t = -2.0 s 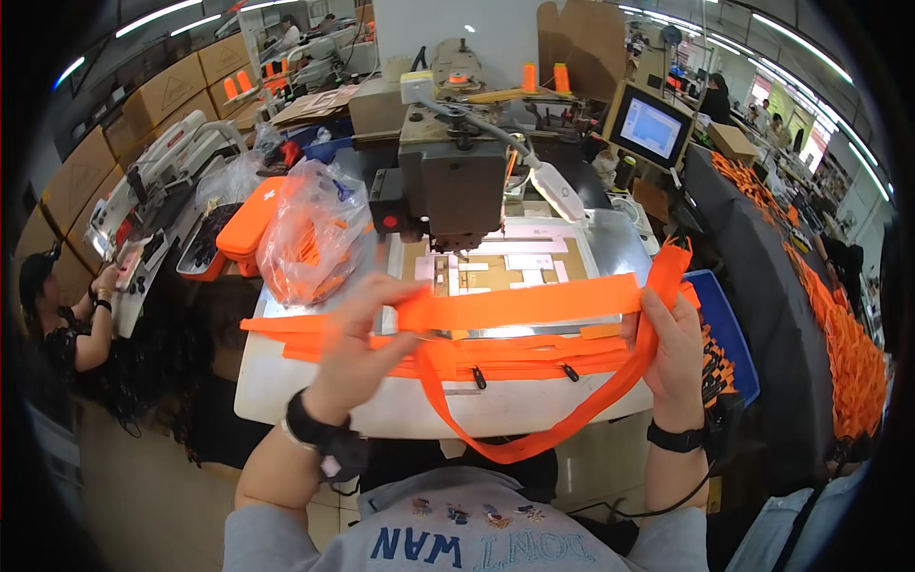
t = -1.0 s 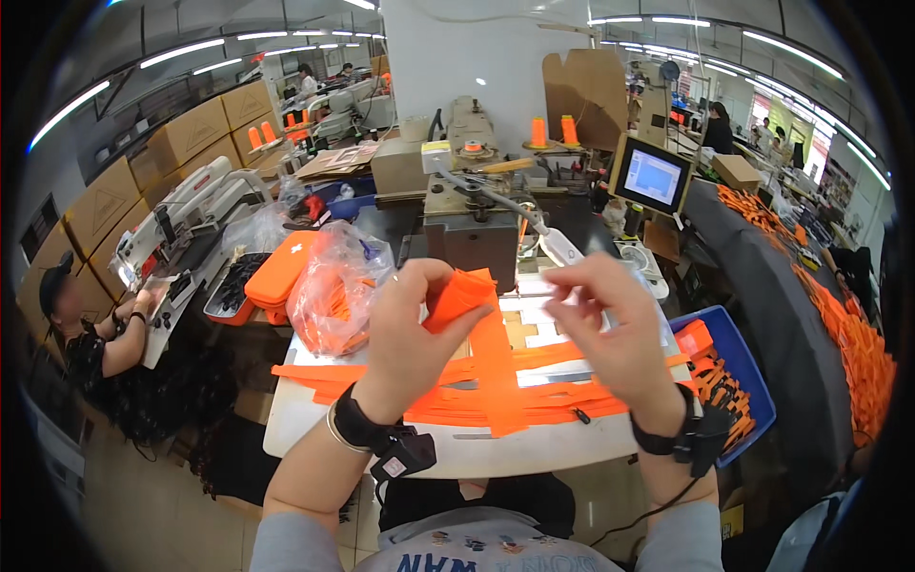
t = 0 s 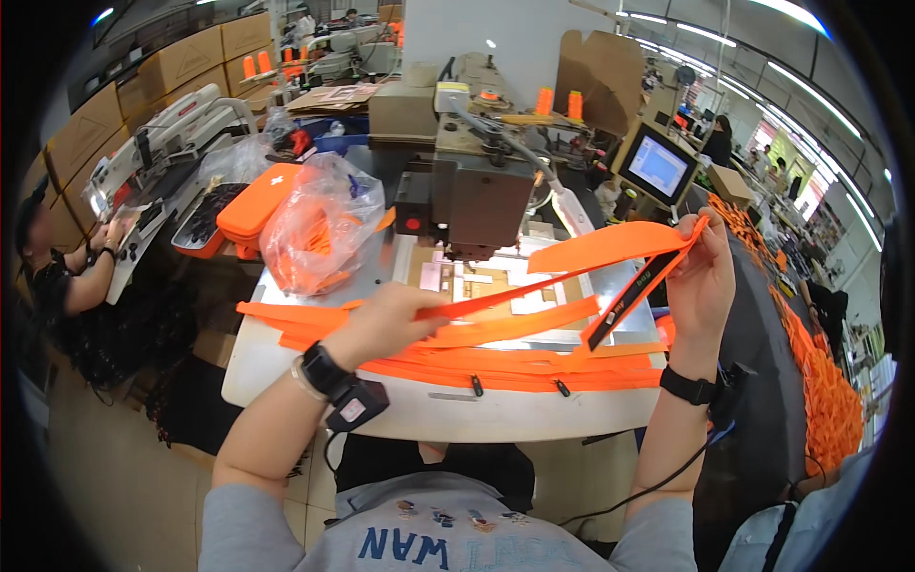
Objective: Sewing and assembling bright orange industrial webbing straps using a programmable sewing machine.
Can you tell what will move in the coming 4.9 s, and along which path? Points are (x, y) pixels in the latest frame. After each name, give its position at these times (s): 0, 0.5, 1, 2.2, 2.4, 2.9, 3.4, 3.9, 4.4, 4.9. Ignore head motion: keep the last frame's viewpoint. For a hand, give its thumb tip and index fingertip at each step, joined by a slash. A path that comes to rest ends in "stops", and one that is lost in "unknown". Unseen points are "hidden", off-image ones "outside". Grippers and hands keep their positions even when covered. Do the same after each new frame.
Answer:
orange webbing strap and zipper assembly: (550, 279) (580, 280) (598, 281) (580, 283) (576, 283) (528, 295) (514, 310) (538, 348) (505, 349) (539, 331)
left hand: (446, 328)/(446, 326) (402, 333)/(416, 300) (597, 299)/(601, 261) (545, 333)/(547, 271) (573, 316)/(566, 245) (492, 328)/(496, 317) (441, 317)/(446, 299) (481, 374)/(491, 357) (467, 313)/(446, 301) (471, 362)/(481, 340)
right hand: (706, 230)/(701, 210) (721, 233)/(712, 211) (643, 224)/(626, 175) (626, 229)/(610, 197) (616, 233)/(595, 198) (601, 262)/(585, 229) (602, 308)/(587, 292) (535, 307)/(538, 298) (523, 307)/(527, 307) (583, 321)/(577, 302)

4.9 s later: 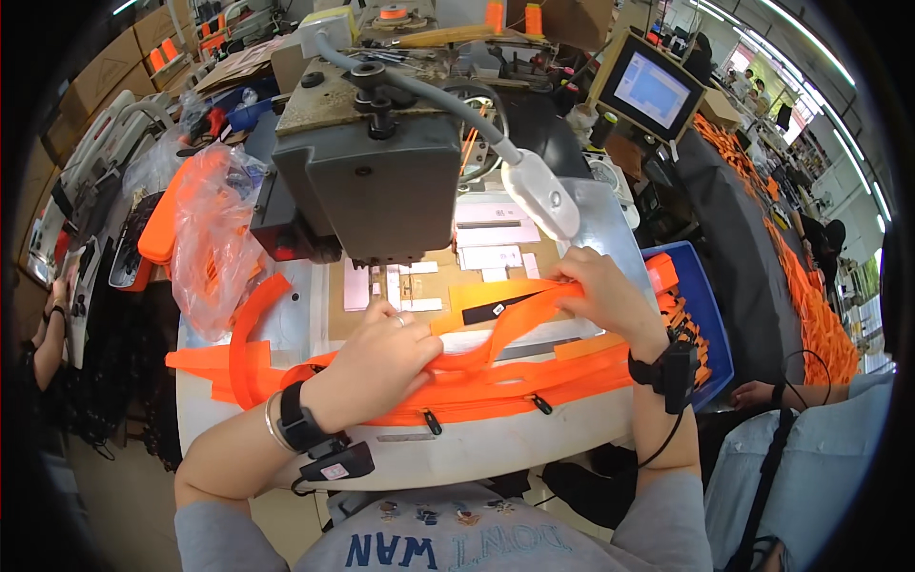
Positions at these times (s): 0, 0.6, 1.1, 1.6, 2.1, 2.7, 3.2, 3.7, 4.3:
orange webbing strap and zipper assembly: (508, 326) (516, 328) (529, 313) (509, 296) (551, 323) (549, 311) (493, 293) (483, 316) (467, 338)
left hand: (425, 381)/(432, 354) (476, 334)/(473, 281) (524, 345)/(519, 328) (514, 332)/(508, 310) (540, 361)/(532, 336) (550, 326)/(554, 305) (441, 325)/(439, 322) (423, 338)/(424, 321) (412, 306)/(394, 284)
right hand: (565, 301)/(556, 276) (590, 314)/(598, 307) (582, 328)/(591, 328) (680, 272)/(678, 277) (580, 303)/(572, 273) (586, 277)/(581, 243) (564, 263)/(556, 253) (534, 291)/(542, 280) (441, 310)/(440, 295)

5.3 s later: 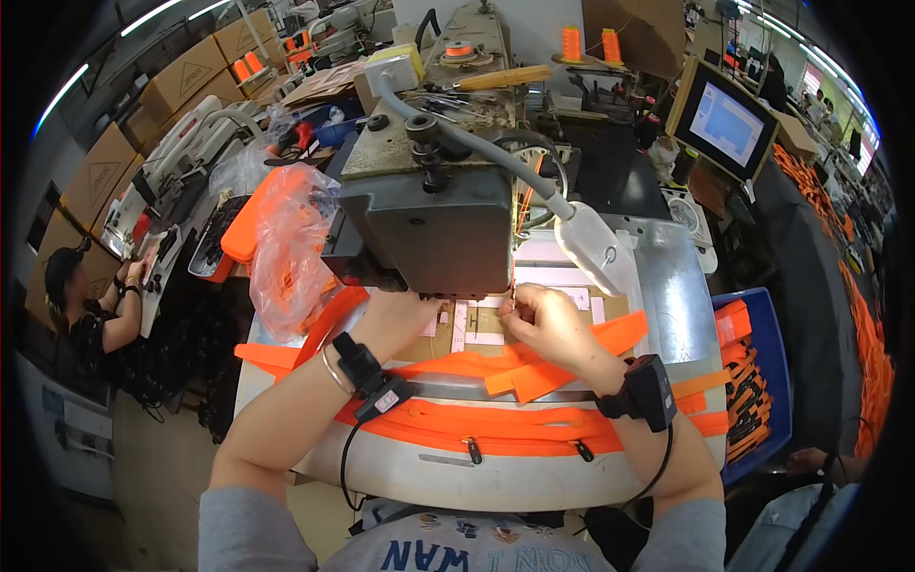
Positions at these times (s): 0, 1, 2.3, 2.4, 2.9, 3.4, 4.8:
orange webbing strap and zipper assembly: (529, 372) (521, 362) (511, 385) (511, 384) (511, 386) (513, 393) (499, 391)
left hand: (431, 299)/(430, 287) (440, 376)/(467, 357) (459, 358)/(447, 353) (457, 356)/(449, 350) (452, 353)/(451, 342) (450, 354)/(469, 327) (447, 354)/(469, 330)
right hand: (509, 320)/(510, 315) (544, 348)/(544, 335) (512, 324)/(508, 313) (509, 322)/(507, 311) (519, 328)/(507, 328) (505, 319)/(500, 313) (504, 349)/(488, 339)

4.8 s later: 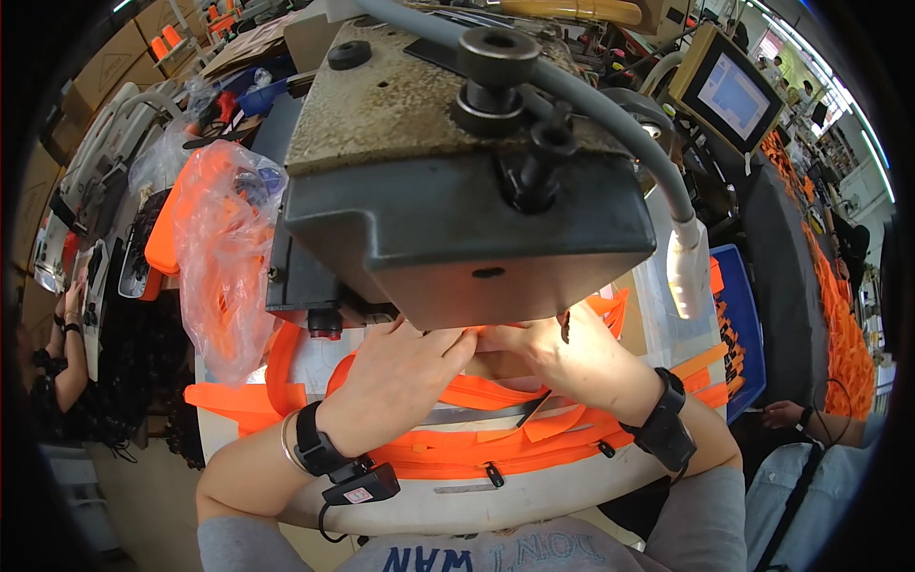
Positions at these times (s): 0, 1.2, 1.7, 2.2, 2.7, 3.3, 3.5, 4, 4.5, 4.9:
orange webbing strap and zipper assembly: (500, 395) (511, 324) (497, 349) (487, 373) (522, 306) (529, 382) (514, 375) (499, 374) (494, 372) (487, 374)
left hand: (438, 365)/(461, 334) (355, 372)/(359, 343) (424, 391)/(423, 360) (443, 414)/(432, 379) (386, 376)/(388, 367) (496, 409)/(502, 377) (456, 393)/(458, 364) (432, 362)/(463, 329) (438, 364)/(462, 335) (432, 358)/(459, 333)
right hand: (506, 352)/(485, 341) (603, 286)/(596, 282) (542, 348)/(548, 318) (547, 366)/(545, 353) (640, 256)/(634, 256) (512, 391)/(505, 362) (524, 382)/(512, 357) (512, 380)/(495, 341) (518, 361)/(491, 339) (517, 360)/(487, 337)

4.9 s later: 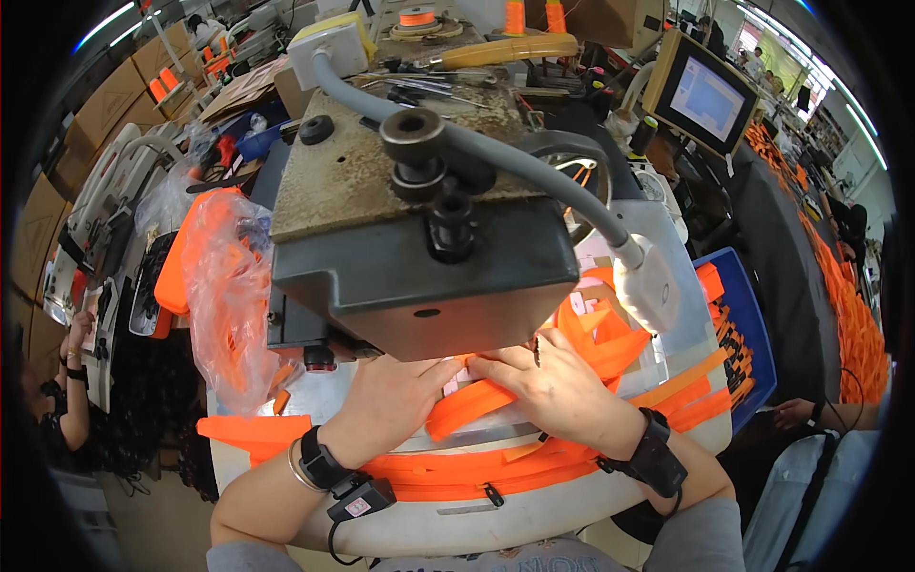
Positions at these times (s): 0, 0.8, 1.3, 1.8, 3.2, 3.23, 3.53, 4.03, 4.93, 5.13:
orange webbing strap and zipper assembly: (483, 399) (473, 398) (501, 361) (499, 375) (491, 375) (491, 374) (496, 357) (493, 350) (600, 335) (599, 332)
left hand: (431, 387)/(454, 362) (427, 385)/(450, 366) (439, 384)/(454, 366) (461, 394)/(457, 364) (463, 396)/(454, 405) (462, 396)/(456, 404) (448, 378)/(447, 377) (431, 367)/(426, 361) (435, 392)/(460, 363) (427, 395)/(456, 366)
right hand: (510, 384)/(481, 364) (502, 387)/(472, 359) (536, 360)/(521, 340) (533, 377)/(517, 362) (512, 394)/(489, 363) (513, 392)/(489, 364) (522, 370)/(503, 341) (499, 354)/(496, 331) (490, 362)/(476, 346) (490, 366)/(480, 361)

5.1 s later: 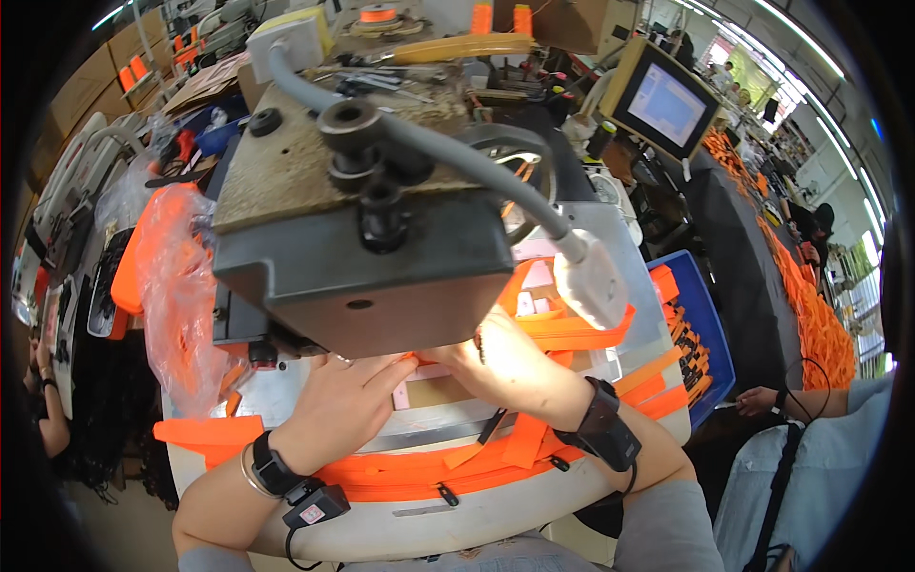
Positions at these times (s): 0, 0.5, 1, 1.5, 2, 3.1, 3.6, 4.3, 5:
orange webbing strap and zipper assembly: (550, 329) (514, 332) (499, 320) (493, 328) (465, 338) (438, 356) (426, 359) stops
right hand: (441, 363)/(431, 358) (603, 332)/(591, 305) (564, 245)/(569, 229) (516, 410)/(503, 399) (504, 352)/(487, 322) (464, 356)/(434, 342) (462, 363)/(430, 353) (460, 365)/(431, 352) (462, 363)/(441, 349)

